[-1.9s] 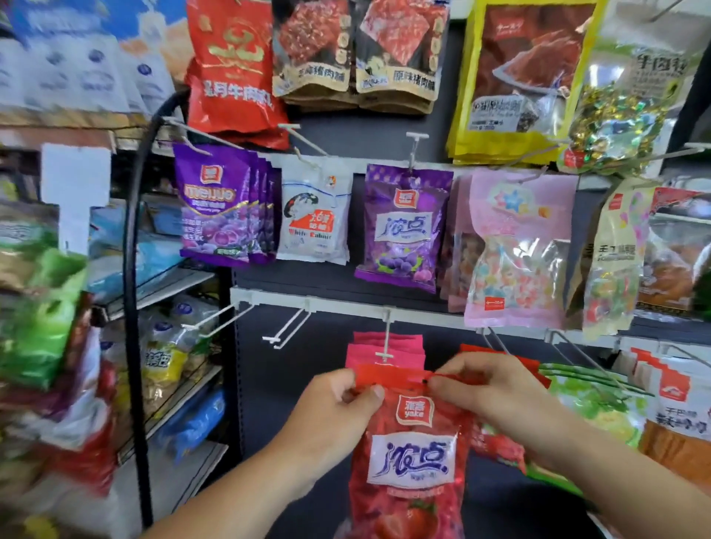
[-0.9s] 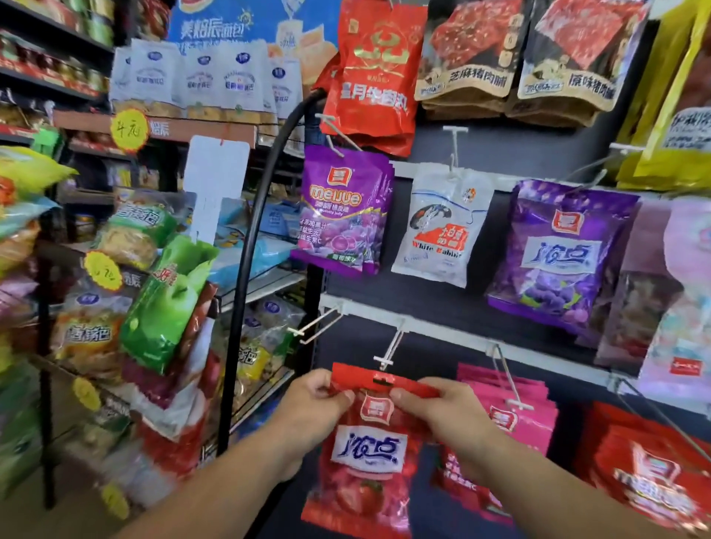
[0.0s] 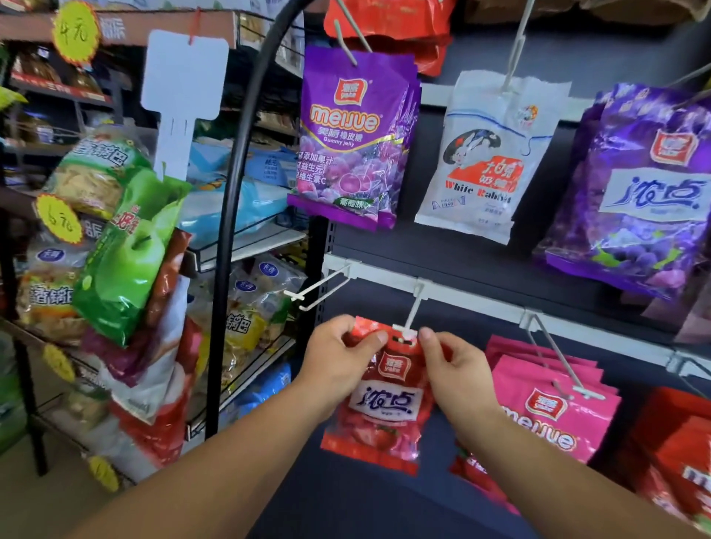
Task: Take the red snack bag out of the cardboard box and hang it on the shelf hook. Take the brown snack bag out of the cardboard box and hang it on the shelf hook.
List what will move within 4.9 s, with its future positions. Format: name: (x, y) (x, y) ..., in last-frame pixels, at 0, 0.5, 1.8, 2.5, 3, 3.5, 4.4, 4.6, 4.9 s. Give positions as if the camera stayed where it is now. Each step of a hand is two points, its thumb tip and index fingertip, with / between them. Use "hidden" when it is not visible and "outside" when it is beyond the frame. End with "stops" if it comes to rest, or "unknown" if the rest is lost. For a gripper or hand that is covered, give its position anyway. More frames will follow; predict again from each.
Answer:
red strawberry candy bag: (384, 400) (393, 360) (396, 359) (396, 359) (396, 359) (396, 359) (396, 359) hidden hidden
red strawberry candy bag: hidden hidden outside outside outside outside (400, 390) (393, 377) (390, 365)
red strawberry candy bag: hidden hidden outside outside outside outside (319, 463) (326, 463) (343, 444)
left hand: (383, 335)/(376, 341) (373, 396)/(370, 381) outside outside outside outside (359, 420)/(357, 427) (355, 409)/(352, 416) (372, 393)/(373, 398)
right hand: (424, 331)/(414, 355) (429, 325)/(437, 324) outside outside outside outside (417, 362)/(419, 366) (408, 348)/(408, 355) (401, 342)/(401, 348)

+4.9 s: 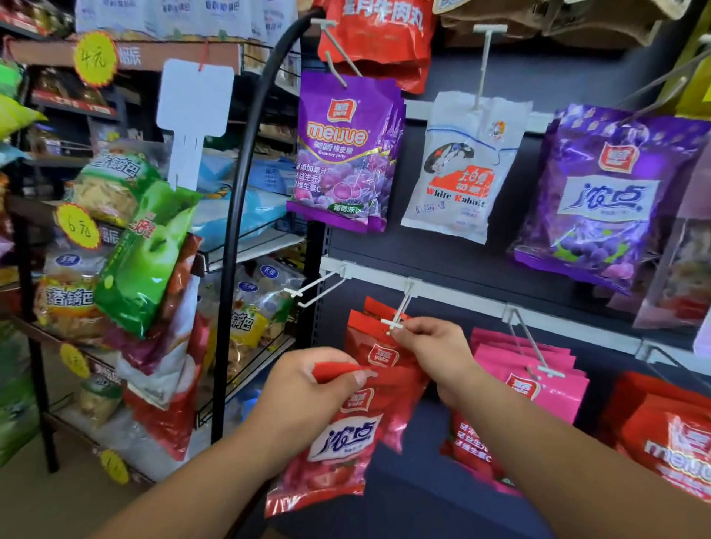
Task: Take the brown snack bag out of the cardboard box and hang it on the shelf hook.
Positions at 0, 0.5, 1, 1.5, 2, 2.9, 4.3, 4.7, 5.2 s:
red strawberry candy bag: (380, 353) (416, 372) hidden hidden hidden hidden hidden hidden hidden
red strawberry candy bag: (342, 439) (369, 384) (377, 383) stops
left hand: (361, 373)/(363, 377) (380, 327)/(383, 328) (386, 323)/(376, 323) outside outside outside outside outside outside
right hand: (390, 333)/(390, 338) (433, 342)/(428, 334) (400, 383)/(396, 366) outside outside outside outside outside (497, 535)/outside

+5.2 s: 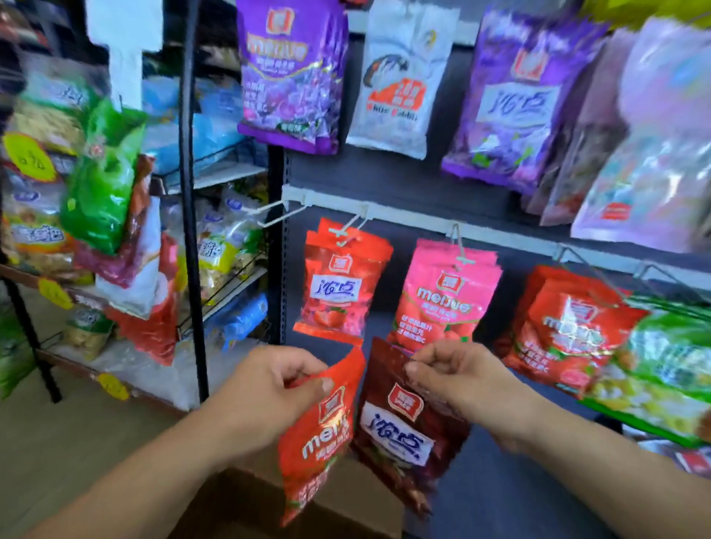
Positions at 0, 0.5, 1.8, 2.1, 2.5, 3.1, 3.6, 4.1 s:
orange-red Meijue gummy bag: (320, 436) (462, 361) (580, 341) (589, 322) (575, 339) stops
brown plum candy bag: (398, 433) (547, 409) (668, 420) (651, 417) (522, 391) (442, 253) (608, 290) (381, 342)
left hand: (327, 382)/(331, 390) (472, 317)/(476, 322) (604, 298)/(608, 297) (590, 298)/(592, 290) (499, 327)/(509, 324) (449, 187)/(450, 190) (638, 240)/(635, 227) (370, 287)/(364, 290)
right hand: (411, 370)/(416, 384) (570, 340)/(578, 349) (710, 352)/(703, 363) (685, 341)/(681, 354) (545, 302)/(543, 313) (492, 168)/(471, 184) (710, 201)/(672, 216) (418, 279)/(405, 286)

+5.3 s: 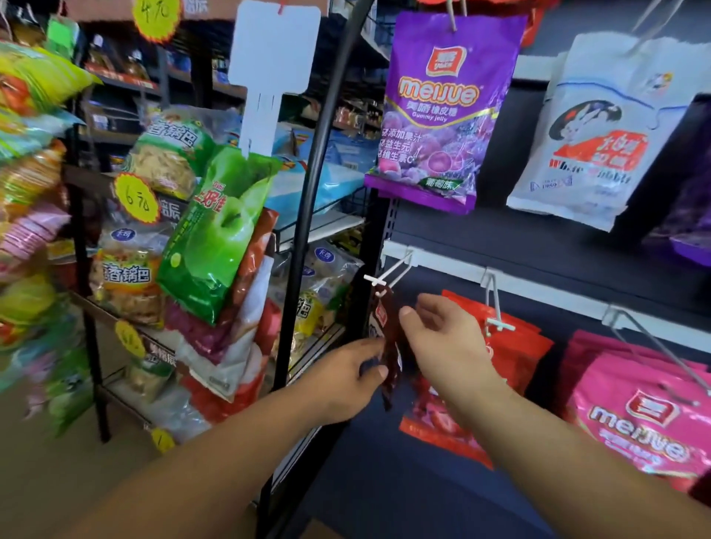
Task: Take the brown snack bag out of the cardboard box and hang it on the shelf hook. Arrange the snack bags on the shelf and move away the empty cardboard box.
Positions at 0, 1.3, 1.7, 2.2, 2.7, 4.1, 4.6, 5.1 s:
brown plum candy bag: (384, 339) (366, 320) (366, 320) (366, 320) (366, 320) (366, 320) (366, 320) hidden
brown plum candy bag: hidden hidden hidden hidden hidden (472, 506) (393, 392) (383, 346)
brown plum candy bag: hidden outside outside outside outside outside (299, 371) (312, 329)
brown plum candy bag: hidden outside outside outside outside outside (287, 510) (299, 444)
left hand: (382, 365)/(384, 337) outside outside outside outside outside (288, 431)/(279, 434) (298, 369)/(295, 379)
right hand: (406, 307)/(407, 299) outside outside outside outside (482, 538)/(449, 523) (407, 327)/(401, 349) (385, 293)/(380, 308)

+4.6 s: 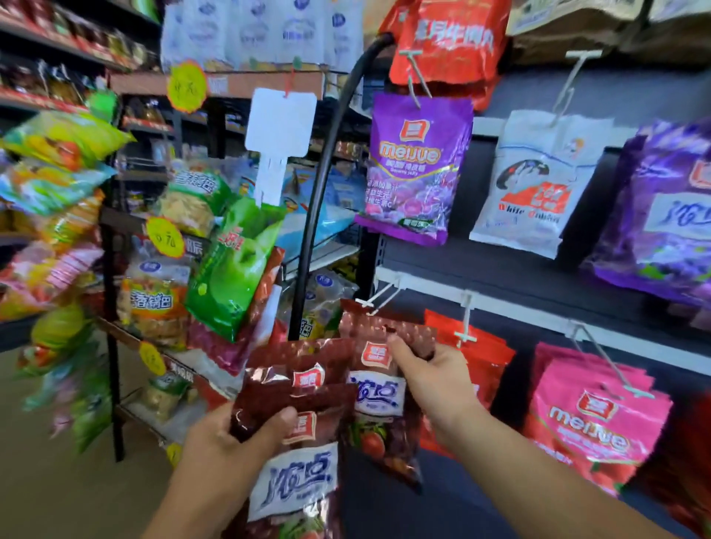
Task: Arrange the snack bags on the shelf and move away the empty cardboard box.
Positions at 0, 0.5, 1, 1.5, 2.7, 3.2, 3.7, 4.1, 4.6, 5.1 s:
brown plum candy bag: (378, 391) (372, 356) (384, 364) hidden hidden hidden hidden hidden hidden hidden
brown plum candy bag: (302, 372) (313, 341) (319, 337) (359, 337) (387, 351) hidden hidden hidden hidden hidden
brown plum candy bag: (294, 478) (304, 432) (308, 428) (317, 423) (349, 356) (360, 352) (355, 363) (367, 350) stops
left hand: (295, 419)/(288, 420) (302, 373)/(299, 381) (305, 367)/(307, 375) (319, 359)/(323, 370) (356, 310)/(359, 313) (362, 303)/(365, 304) (359, 312)/(362, 311) (354, 340)/(337, 311) (543, 448)/(548, 412) outside
right hand: (388, 338)/(384, 356) (373, 312)/(369, 324) (373, 314)/(382, 319) (365, 335)/(363, 337) (414, 336)/(405, 331) (424, 375)/(417, 366) (396, 351)/(387, 343) (419, 398)/(424, 376) (641, 483)/(627, 474) outside

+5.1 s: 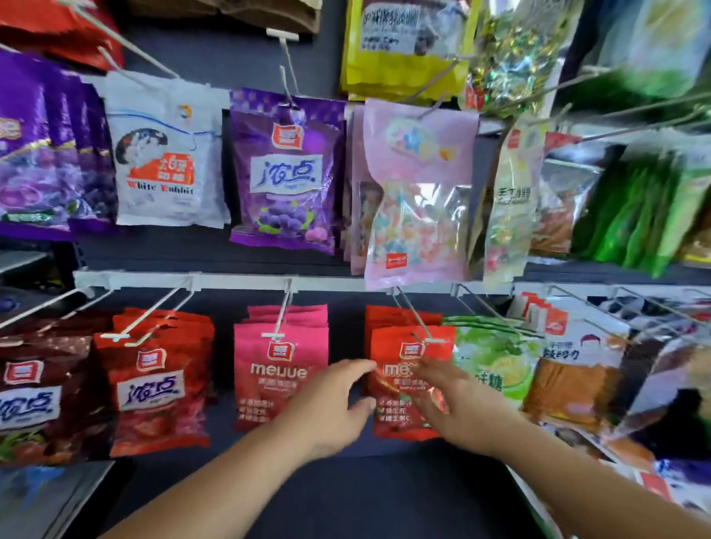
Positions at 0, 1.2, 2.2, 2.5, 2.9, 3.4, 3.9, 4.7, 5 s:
pale pink star candy bag: (418, 197) (430, 192) (427, 183) (428, 190) (414, 184) (418, 180) (418, 180) hidden hidden
cream lollipop bag: (514, 202) (513, 199) (523, 183) (514, 202) (513, 207) (513, 203) (513, 203) hidden hidden
left hand: (373, 396)/(375, 357) (418, 240)/(427, 203) (378, 237)/(389, 183) (399, 188)/(389, 187) (355, 176)/(360, 175) (308, 204)/(308, 179) (172, 214)/(168, 186) outside/(21, 506) outside
right hand: (413, 395)/(408, 368) (485, 220)/(481, 180) (447, 189)/(460, 151) (464, 181)/(480, 128) (454, 178)/(475, 135) (401, 171)/(419, 126) (277, 198)/(287, 179) outside outside

